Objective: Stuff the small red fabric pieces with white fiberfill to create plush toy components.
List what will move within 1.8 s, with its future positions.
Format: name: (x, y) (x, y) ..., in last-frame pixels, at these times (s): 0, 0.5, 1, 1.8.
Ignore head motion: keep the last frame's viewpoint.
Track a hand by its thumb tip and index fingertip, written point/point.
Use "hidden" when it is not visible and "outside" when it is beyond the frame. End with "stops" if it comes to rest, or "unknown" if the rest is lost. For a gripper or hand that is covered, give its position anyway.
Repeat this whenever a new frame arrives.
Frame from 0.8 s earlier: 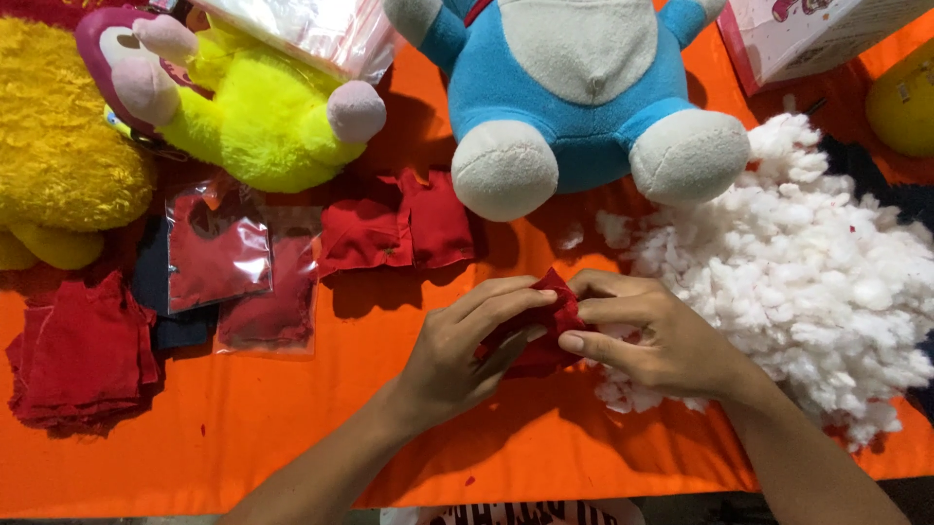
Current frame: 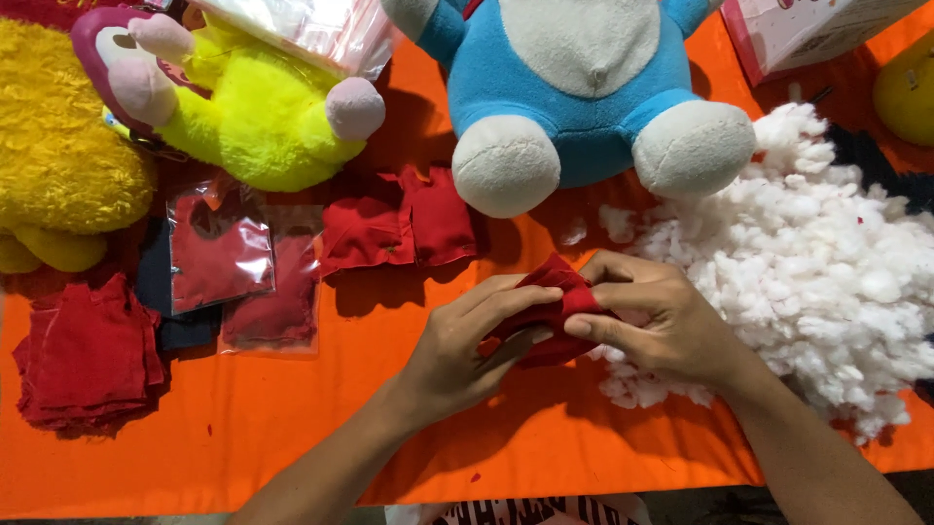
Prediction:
small red fabric pouch: (549, 311) (556, 289) (560, 300) (578, 307)
left hand: (543, 327)/(556, 288) (526, 318)/(536, 315) (536, 325)/(558, 290) (548, 334)/(569, 305)
right hand: (564, 322)/(554, 317) (580, 301)/(579, 276) (564, 332)/(547, 330) (578, 333)/(575, 351)

